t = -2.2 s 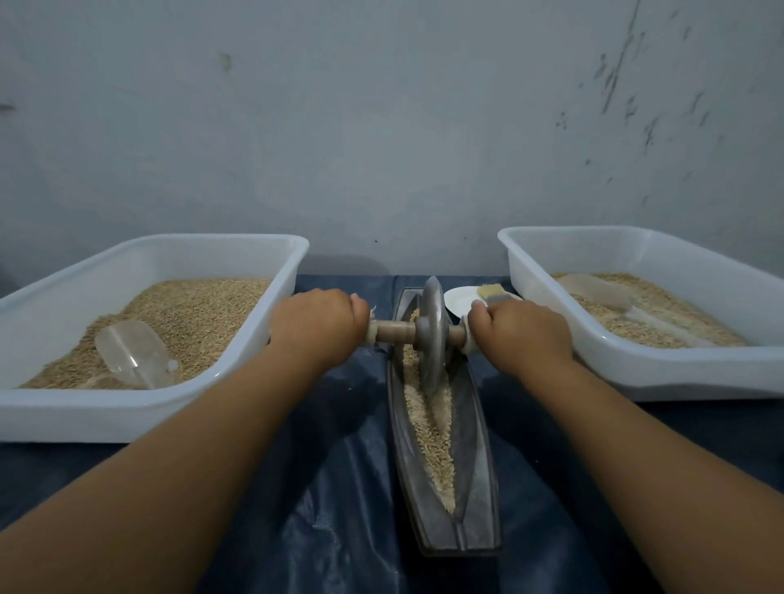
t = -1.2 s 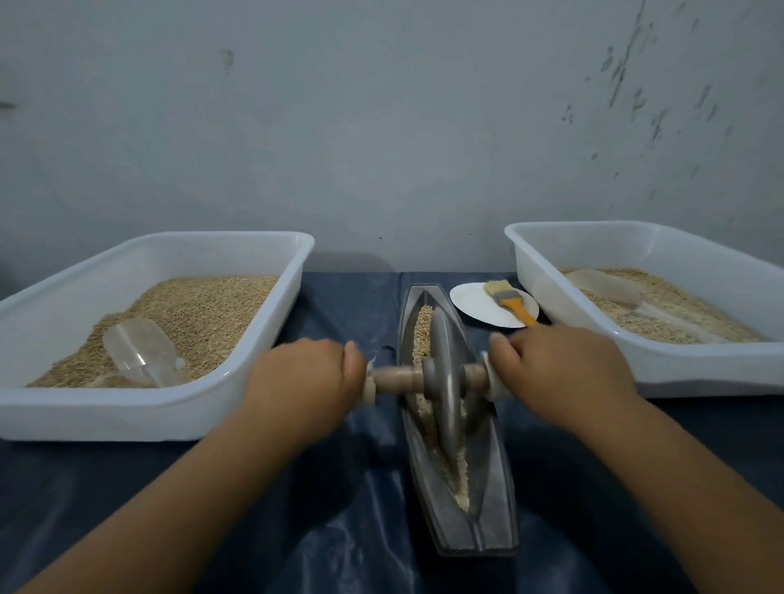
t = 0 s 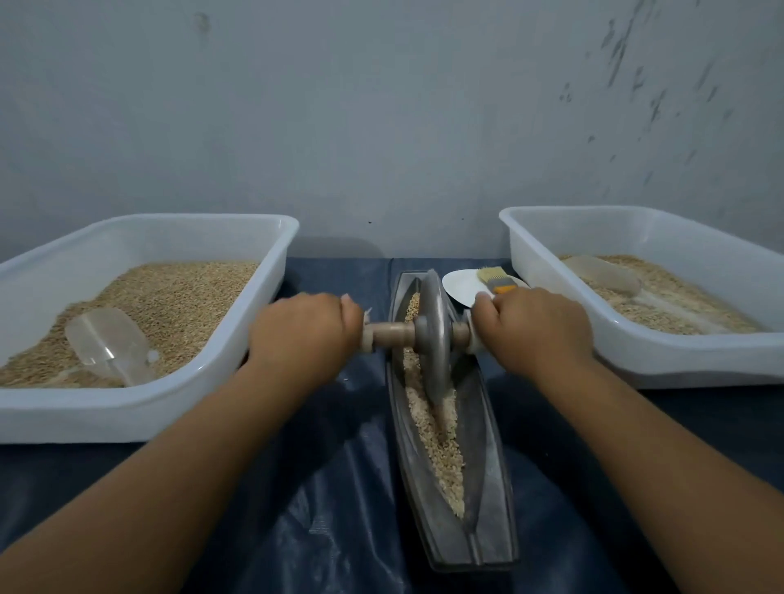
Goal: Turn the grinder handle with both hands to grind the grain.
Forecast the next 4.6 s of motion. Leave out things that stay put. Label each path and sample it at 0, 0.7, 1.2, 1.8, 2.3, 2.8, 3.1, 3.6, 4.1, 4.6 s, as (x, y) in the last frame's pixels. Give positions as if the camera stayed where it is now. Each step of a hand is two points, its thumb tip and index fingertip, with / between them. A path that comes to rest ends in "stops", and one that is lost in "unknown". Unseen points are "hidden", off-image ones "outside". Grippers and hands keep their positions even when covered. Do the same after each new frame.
metal grinding wheel with wooden axle handle: (434, 334) (441, 384) (436, 353) (441, 340) (436, 352) (449, 388) (440, 335) (438, 355) (445, 395) (432, 301)
left hand: (329, 326)/(337, 288) (305, 392)/(315, 355) (330, 355)/(342, 307) (340, 332)/(353, 291) (327, 345)/(336, 307) (347, 354)/(324, 385) (337, 330)/(351, 281) (321, 354)/(330, 318) (318, 375)/(313, 373) (338, 295)/(345, 269)
right hand: (484, 287)/(500, 327) (492, 317)/(521, 370) (487, 304)/(504, 352) (490, 300)/(498, 344) (485, 298)/(505, 340) (497, 337)/(531, 393) (490, 300)/(503, 341) (486, 303)/(511, 352) (499, 339)/(536, 398) (475, 263)/(488, 301)

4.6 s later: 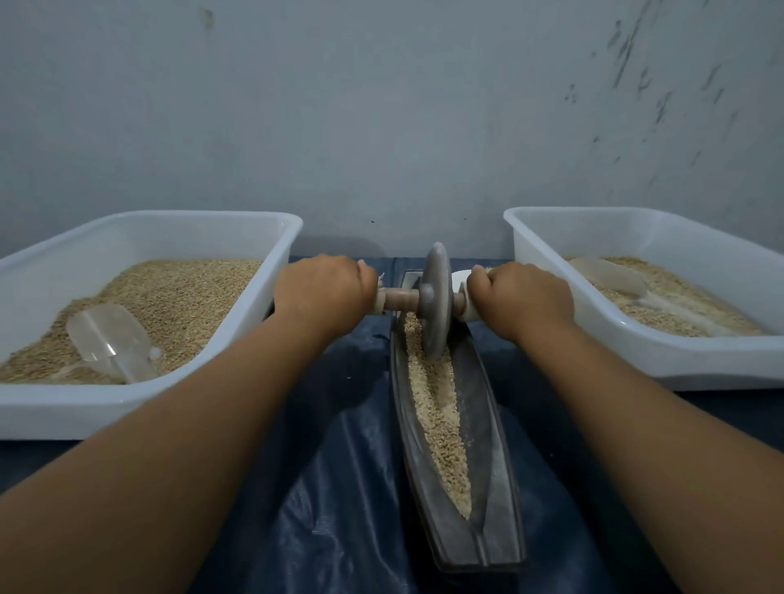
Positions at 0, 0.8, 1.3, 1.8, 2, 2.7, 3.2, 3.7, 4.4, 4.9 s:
metal grinding wheel with wooden axle handle: (436, 300) (435, 302) (448, 376) (450, 360) (461, 388) (453, 384) (433, 327) (437, 342) (447, 370) (451, 382)
left hand: (342, 293)/(350, 266) (342, 301)/(349, 275) (326, 364)/(330, 343) (338, 356)/(351, 322) (320, 383)/(341, 345) (350, 370)/(323, 363) (338, 327)/(346, 287) (339, 331)/(343, 307) (326, 370)/(339, 328) (321, 392)/(335, 350)
right hand: (481, 262)/(493, 301) (476, 264)/(492, 298) (489, 314)/(527, 361) (497, 322)/(522, 361) (508, 342)/(547, 386) (503, 332)/(540, 384) (481, 281)/(500, 322) (484, 289)/(507, 326) (497, 317)/(523, 372) (497, 329)/(528, 380)

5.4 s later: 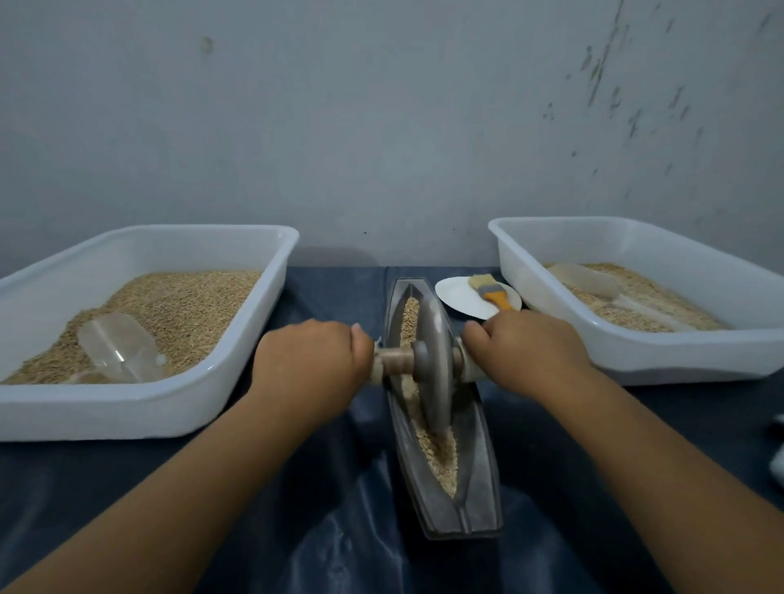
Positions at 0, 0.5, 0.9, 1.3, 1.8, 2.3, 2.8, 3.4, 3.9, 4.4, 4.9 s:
metal grinding wheel with wooden axle handle: (434, 360) (428, 338) (442, 389) (428, 343) (432, 344) (446, 392) (436, 371) (431, 345) (432, 352) (446, 395) (437, 368)
left hand: (335, 363)/(344, 324) (340, 340)/(350, 298) (355, 370)/(343, 362) (339, 355)/(346, 319) (349, 334)/(350, 302) (362, 357)/(337, 383) (356, 357)/(357, 330) (346, 337)/(356, 293) (361, 328)/(352, 317) (368, 365)/(340, 391) (364, 350)/(353, 351)
right hand: (474, 318)/(494, 355) (466, 296)/(483, 334) (476, 333)/(512, 384) (465, 303)/(483, 345) (470, 303)/(487, 348) (484, 338)/(523, 391) (473, 322)/(498, 372) (468, 302)/(483, 344) (472, 306)/(492, 353) (487, 343)/(529, 398) (472, 327)/(503, 372)

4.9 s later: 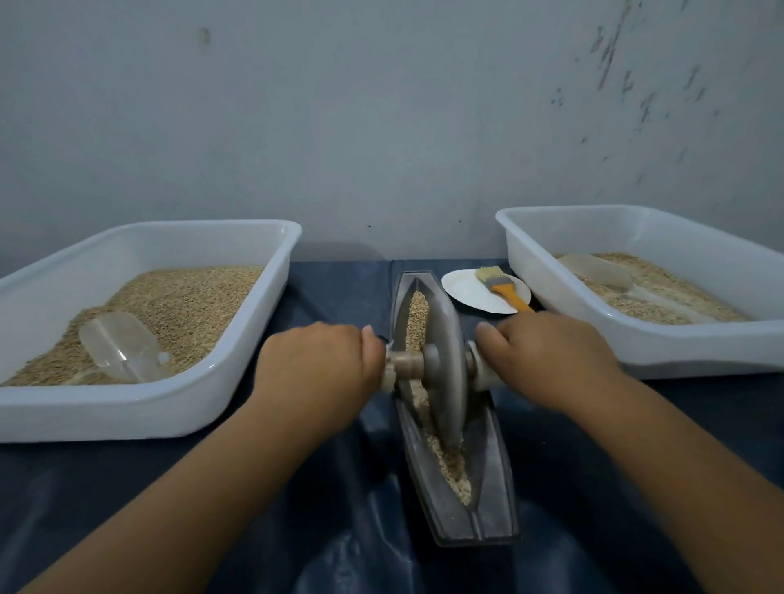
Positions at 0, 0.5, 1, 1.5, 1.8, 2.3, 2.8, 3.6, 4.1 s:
metal grinding wheel with wooden axle handle: (445, 365) (433, 313) (453, 383) (446, 361) (445, 366) (440, 322) (453, 373) (441, 336) (436, 354)
left hand: (369, 347)/(358, 348) (361, 310)/(362, 292) (367, 343)/(343, 357) (372, 333)/(353, 347) (368, 322)/(346, 356) (352, 315)/(362, 290) (369, 341)/(344, 343) (357, 317)/(368, 286) (341, 367)/(356, 331)
right hand: (482, 322)/(514, 368) (474, 274)/(485, 317) (489, 325)/(524, 380) (487, 317)/(511, 369) (487, 310)/(508, 357) (484, 294)/(496, 325) (499, 328)/(520, 343) (484, 303)/(497, 325) (482, 322)/(488, 315)

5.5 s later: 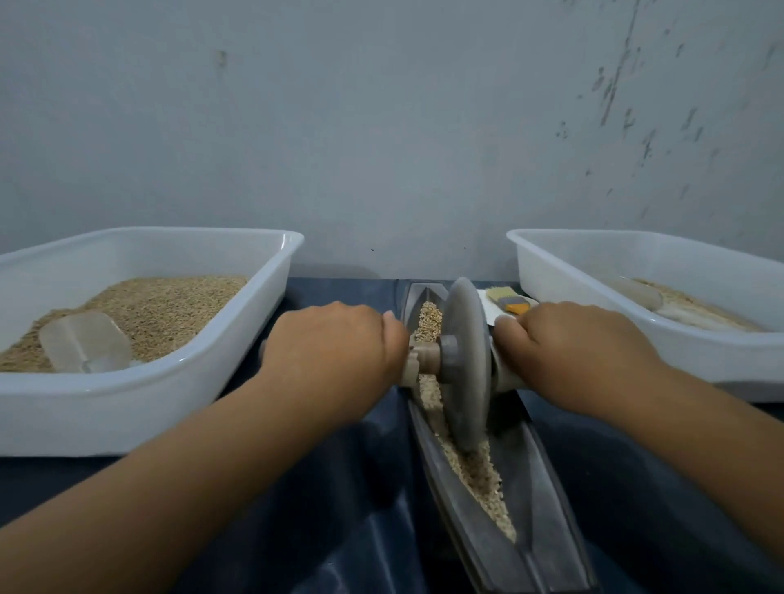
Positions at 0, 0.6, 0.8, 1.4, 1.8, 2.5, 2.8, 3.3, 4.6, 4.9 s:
metal grinding wheel with wooden axle handle: (464, 360) (452, 324) (476, 376) (449, 332) (480, 376) (482, 399) (463, 343) (474, 393) (480, 397) (457, 350)
left hand: (365, 356)/(385, 303) (375, 313)/(381, 295) (367, 372)/(393, 336) (368, 325)/(380, 302) (413, 327)/(371, 354) (400, 335)/(362, 379) (407, 293)/(383, 331) (386, 357)/(358, 359) (369, 390)/(371, 379) (386, 321)/(374, 332)
right hand: (508, 339)/(539, 339) (489, 296)/(514, 319) (520, 352)/(541, 335) (490, 299)/(517, 326) (521, 357)/(521, 347) (515, 350)/(555, 367) (498, 307)/(525, 355) (500, 320)/(545, 374) (516, 341)/(561, 391) (489, 295)/(513, 346)

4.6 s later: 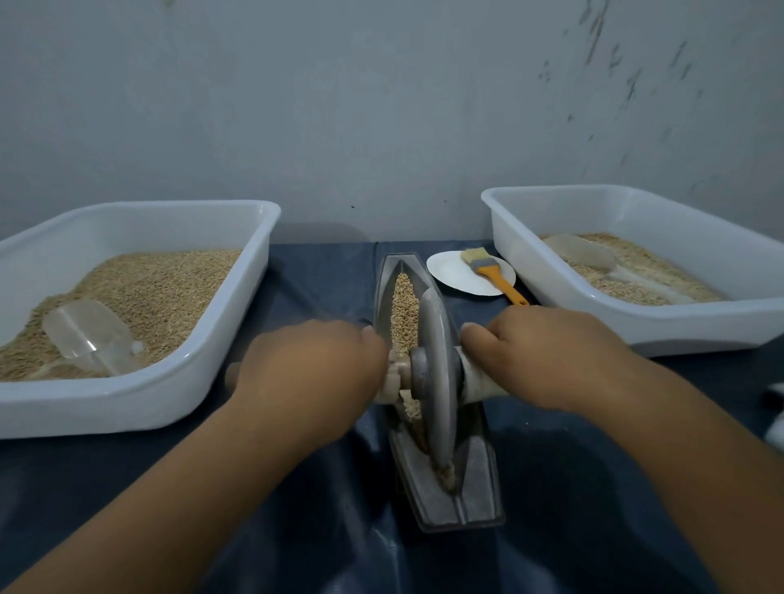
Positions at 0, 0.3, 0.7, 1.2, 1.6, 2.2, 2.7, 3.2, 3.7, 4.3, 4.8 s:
metal grinding wheel with wooden axle handle: (436, 374) (423, 328) (434, 363) (433, 368) (432, 340) (433, 352) (428, 346) (426, 341) (423, 325) (422, 325) (425, 345)
left hand: (346, 369)/(346, 364) (360, 305)/(350, 314) (377, 330)/(352, 347) (374, 326)/(345, 367) (371, 309)/(360, 314) (372, 307)/(351, 351) (366, 312)/(348, 336) (367, 304)/(354, 330) (347, 318)/(346, 306) (333, 322)/(343, 289) (351, 317)/(332, 333)
right hand: (466, 328)/(505, 364) (451, 278)/(472, 321) (459, 307)/(488, 349) (463, 317)/(496, 363) (458, 297)/(481, 339) (462, 302)/(487, 354) (458, 299)/(486, 343) (455, 291)/(479, 337) (456, 279)/(474, 324) (466, 274)/(487, 318) (486, 291)/(509, 338)

